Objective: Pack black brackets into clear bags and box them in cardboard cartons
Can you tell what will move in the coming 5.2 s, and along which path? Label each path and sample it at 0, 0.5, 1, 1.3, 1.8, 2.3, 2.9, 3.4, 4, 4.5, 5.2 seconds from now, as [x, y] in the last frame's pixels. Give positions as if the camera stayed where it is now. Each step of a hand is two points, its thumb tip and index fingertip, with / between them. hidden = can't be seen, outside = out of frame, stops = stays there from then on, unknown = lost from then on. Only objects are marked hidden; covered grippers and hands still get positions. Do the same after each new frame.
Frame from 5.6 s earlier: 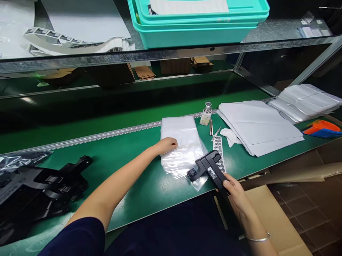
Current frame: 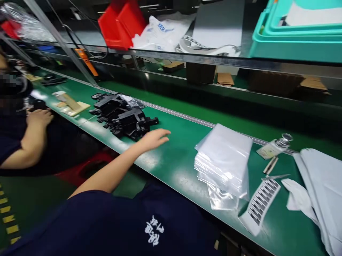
black T-shaped bracket: [133, 117] [127, 112] [178, 154] [191, 165] [196, 162] [190, 158] [190, 160] [193, 163] [194, 167] [188, 158] [189, 158]
left hand: [165, 139]/[170, 134] [133, 117]/[131, 107] [184, 159]/[188, 139] [180, 162]/[195, 149] [189, 170]/[197, 152] [181, 154]/[185, 147] [180, 153]/[186, 148] [180, 164]/[188, 153] [183, 170]/[190, 155] [177, 157]/[182, 146] [179, 153]/[182, 147]

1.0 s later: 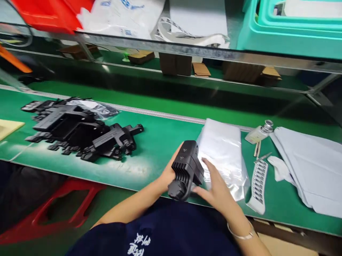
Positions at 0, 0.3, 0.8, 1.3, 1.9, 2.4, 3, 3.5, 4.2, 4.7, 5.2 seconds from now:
black T-shaped bracket: [187, 168] [202, 174] [207, 170] [200, 167] [200, 169] [205, 172] [207, 176] [201, 169] [204, 169] [205, 170] [207, 168]
left hand: [194, 172]/[190, 146] [193, 177]/[202, 157] [205, 183]/[204, 158] [190, 167]/[188, 155] [188, 165]/[189, 156] [191, 178]/[195, 161] [198, 185]/[200, 165] [188, 173]/[186, 156] [187, 166]/[185, 155] [190, 161]/[188, 155] [193, 156]/[190, 152]
right hand: [200, 187]/[205, 163] [209, 182]/[208, 169] [215, 177]/[212, 164] [225, 170]/[224, 179] [219, 181]/[221, 170] [223, 185]/[223, 173] [220, 185]/[218, 174] [225, 181]/[223, 175] [223, 179]/[220, 173] [224, 177]/[220, 173] [218, 174]/[217, 180]

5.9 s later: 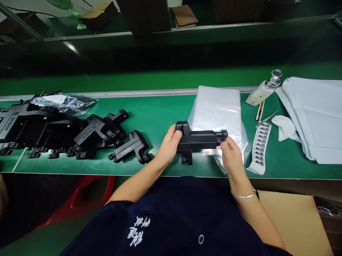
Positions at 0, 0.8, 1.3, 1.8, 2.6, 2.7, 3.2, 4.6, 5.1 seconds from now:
black T-shaped bracket: [197, 140] [185, 134] [203, 143] [204, 149] [198, 150] [199, 151] [188, 156] [194, 141] [196, 137]
white strip of labels: [260, 147] [260, 147] [260, 147] [260, 147] [260, 147] [260, 147] [260, 147] [265, 150] [255, 140]
small black-and-white label: hidden hidden hidden hidden hidden hidden hidden [275, 167] [269, 157]
left hand: [178, 129]/[184, 127] [169, 122]/[178, 127] [196, 144]/[198, 120] [194, 136]/[197, 126] [180, 139]/[189, 150] [181, 139]/[186, 151] [187, 134]/[194, 135] [268, 166]/[264, 164] [204, 135]/[206, 131]
right hand: [219, 141]/[215, 138] [184, 160]/[187, 158] unknown

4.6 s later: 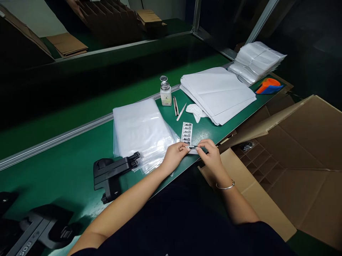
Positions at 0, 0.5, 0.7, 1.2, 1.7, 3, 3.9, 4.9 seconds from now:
black T-shaped bracket: [113, 173] [114, 166] [116, 171] [112, 185] [112, 185] [112, 185] [112, 184] [117, 182]
white strip of labels: [187, 137] [182, 132] stops
small black-and-white label: [193, 147] [189, 141] [170, 145] [123, 181] [124, 181] [123, 182] [124, 180] [127, 180]
left hand: [190, 149]/[190, 148] [124, 159]/[129, 151] [97, 173]/[102, 161] [112, 183]/[111, 170] [112, 183]/[111, 170] [113, 183]/[111, 170] [121, 196]/[125, 185] [126, 195]/[131, 179]
right hand: [199, 148]/[198, 149] [192, 140]/[193, 141] [172, 144]/[174, 147] [126, 174]/[131, 177] [126, 175]/[131, 178] [126, 176]/[131, 179] [129, 171]/[131, 175] [132, 172]/[133, 175]

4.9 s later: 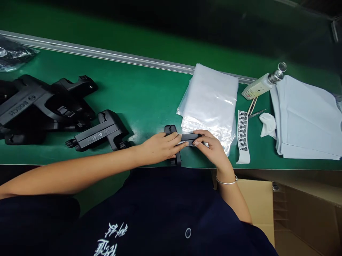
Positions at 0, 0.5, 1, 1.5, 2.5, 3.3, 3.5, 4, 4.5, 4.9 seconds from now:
black T-shaped bracket: [181, 141] [179, 142] [221, 136] [239, 142] [234, 139] [225, 141] [223, 142] [210, 144] [186, 148] [188, 148]
small black-and-white label: [184, 144] [180, 145] [217, 140] [237, 147] [234, 148] [225, 146] [222, 146] [209, 148] [199, 150] [193, 151]
left hand: [176, 154]/[187, 145] [165, 138]/[163, 126] [219, 120]/[211, 116] [242, 129]/[230, 120] [228, 145]/[217, 124] [222, 135]/[214, 123] [219, 131]/[211, 124] [202, 134]/[199, 126] [184, 152]/[193, 131] [187, 151]/[195, 131]
right hand: [195, 142]/[193, 144] [185, 152]/[186, 139] [259, 163]/[250, 139] [263, 164]/[262, 142] [240, 150]/[244, 138] [247, 150]/[248, 133] [248, 156]/[256, 134] [229, 152]/[239, 130] [195, 149]/[200, 130] [194, 150]/[200, 130]

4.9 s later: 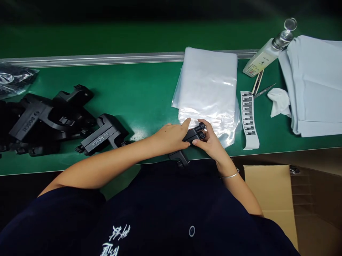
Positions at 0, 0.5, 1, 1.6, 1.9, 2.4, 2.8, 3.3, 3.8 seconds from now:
black T-shaped bracket: [187, 140] [186, 140] [182, 139] [211, 147] [249, 135] [252, 135] [234, 130] [213, 133] [202, 136]
small black-and-white label: [190, 143] [184, 145] [181, 145] [210, 152] [245, 140] [247, 141] [231, 136] [213, 139] [201, 142]
clear plastic bag: hidden hidden hidden [221, 89] [211, 91] [188, 99] [151, 117] [142, 115] [140, 115]
left hand: [186, 143]/[192, 121] [185, 147]/[189, 123] [166, 135]/[166, 119] [213, 126]/[216, 114] [204, 105]/[202, 105] [176, 112]/[171, 117] [174, 152]/[176, 136] [162, 138]/[165, 141] [158, 136]/[159, 139]
right hand: [192, 141]/[197, 120] [193, 140]/[197, 120] [198, 147]/[209, 122] [228, 158]/[217, 142] [258, 153]/[243, 140] [262, 153]/[248, 139] [246, 149]/[233, 136] [226, 149]/[216, 136] [215, 152]/[204, 139]

